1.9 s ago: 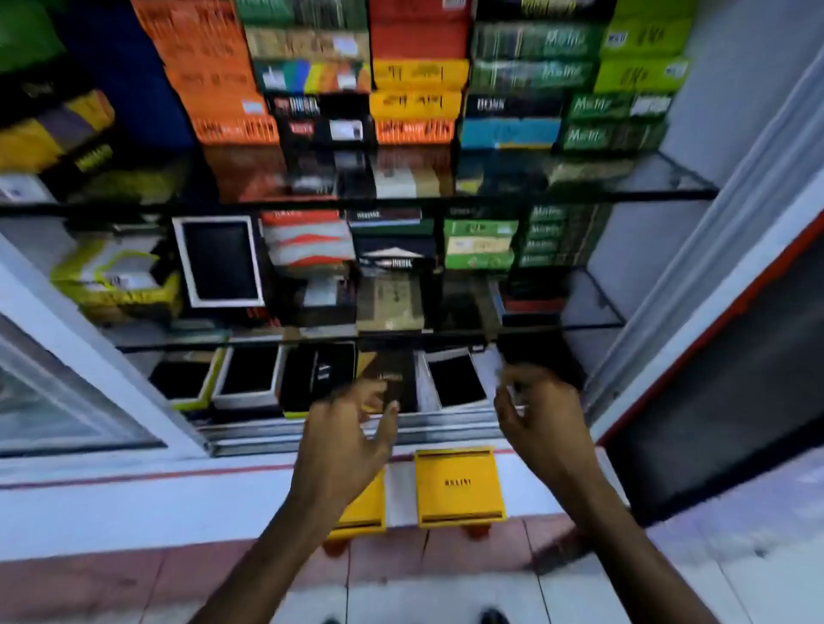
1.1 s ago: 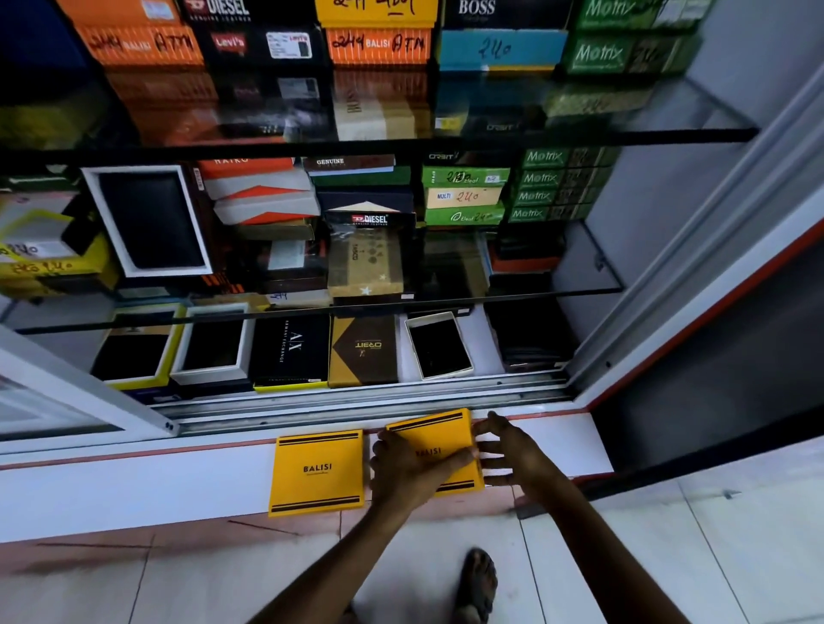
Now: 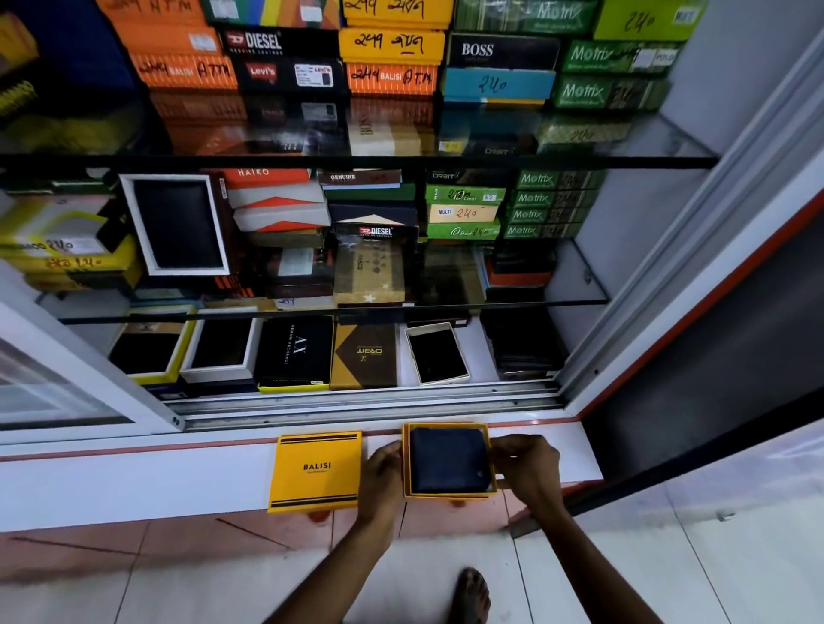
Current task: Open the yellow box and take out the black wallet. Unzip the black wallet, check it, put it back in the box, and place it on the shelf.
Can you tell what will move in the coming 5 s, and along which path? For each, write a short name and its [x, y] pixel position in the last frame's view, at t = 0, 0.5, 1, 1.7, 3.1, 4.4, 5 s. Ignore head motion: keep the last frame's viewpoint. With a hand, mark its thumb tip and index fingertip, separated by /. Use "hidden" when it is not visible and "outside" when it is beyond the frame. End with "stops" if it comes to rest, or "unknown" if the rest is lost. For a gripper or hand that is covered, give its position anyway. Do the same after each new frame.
yellow Balisi box: [315, 471] [315, 471] [312, 473] [322, 468] [297, 486] stops
black zip wallet: hidden hidden hidden [327, 467] [282, 441] [306, 316] [304, 351]
blue zip wallet: [448, 459] [431, 469] stops
left hand: [394, 458]/[414, 447] [346, 439]/[330, 421] [355, 467]/[294, 443] [204, 468]/[217, 460] [269, 413]/[280, 401] [276, 321]/[309, 328] [267, 346]/[289, 326]
right hand: [496, 451]/[487, 453] [422, 442]/[409, 435] [370, 421]/[355, 449] [368, 439]/[374, 453] [330, 394]/[330, 383] [342, 361]/[348, 361] [402, 316]/[398, 314]

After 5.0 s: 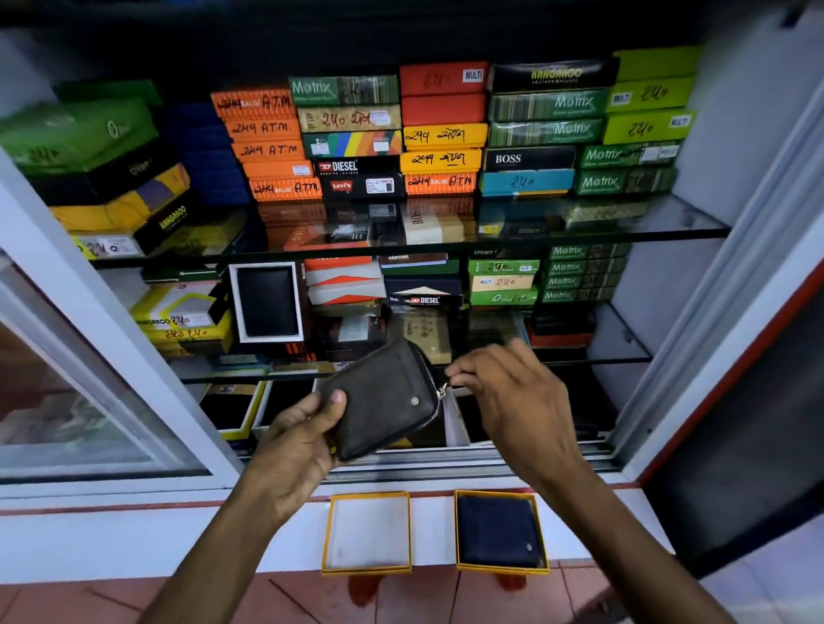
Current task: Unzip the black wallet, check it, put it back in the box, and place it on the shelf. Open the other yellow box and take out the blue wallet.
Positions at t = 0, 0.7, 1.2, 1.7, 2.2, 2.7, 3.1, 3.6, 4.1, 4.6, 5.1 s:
yellow Balisi box: [368, 531] [368, 531] [368, 531] [368, 531] [368, 531] [357, 368] [365, 297] stops
black zip wallet: [381, 399] [406, 426] [383, 433] [361, 496] [370, 532] [360, 370] [366, 298] stops
blue zip wallet: [500, 530] [500, 530] [500, 530] [500, 530] [500, 530] [500, 530] [500, 530] [500, 530] [495, 521] [493, 525] [489, 456]
left hand: [344, 398]/[360, 382] [373, 404]/[384, 400] [334, 458]/[344, 452] [336, 496]/[320, 476] [348, 523]/[325, 517] [330, 365]/[311, 348] [352, 303]/[335, 283] [375, 368]/[374, 353] [463, 537]/[464, 545] [467, 531]/[470, 531] [466, 444]/[469, 439]
right hand: [458, 371]/[455, 369] [454, 332]/[436, 355] [438, 437]/[436, 427] [398, 500]/[394, 485] [401, 526]/[403, 529] [408, 367]/[412, 347] [404, 298]/[403, 284] [488, 355]/[482, 345] [534, 520]/[531, 521] [500, 498]/[520, 509] [512, 440]/[526, 437]

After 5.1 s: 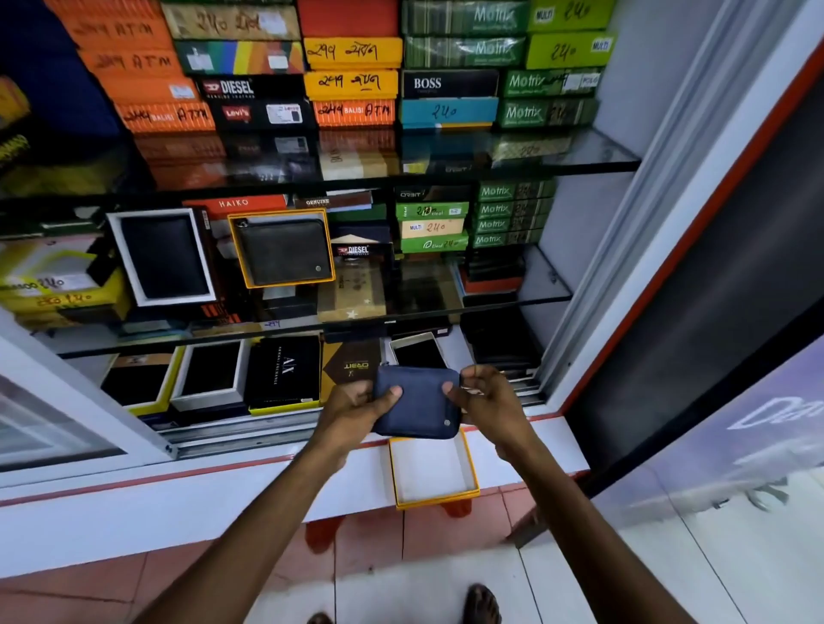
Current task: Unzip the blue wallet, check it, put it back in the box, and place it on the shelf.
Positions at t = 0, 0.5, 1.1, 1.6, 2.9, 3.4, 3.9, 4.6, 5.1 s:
yellow Balisi box: [433, 466] [433, 466] [433, 466] [433, 466] [433, 466] [433, 466] [433, 466] [434, 467] [416, 285]
blue zip wallet: [417, 401] [383, 385] [333, 329] [321, 265] [375, 342] [392, 351] [417, 409] [432, 463] [414, 286]
left hand: [398, 392]/[402, 387] [372, 358]/[378, 353] [305, 306]/[323, 307] [311, 292]/[348, 287] [336, 332]/[356, 327] [337, 365]/[350, 364] [386, 418]/[372, 389] [406, 464]/[408, 462] [373, 283]/[366, 264]
right hand: [443, 384]/[456, 379] [395, 333]/[374, 313] [408, 300]/[406, 297] [342, 342]/[350, 347] [418, 254]/[398, 274] [445, 362]/[444, 348] [461, 420]/[452, 395] [465, 455]/[466, 451] [460, 284]/[460, 267]

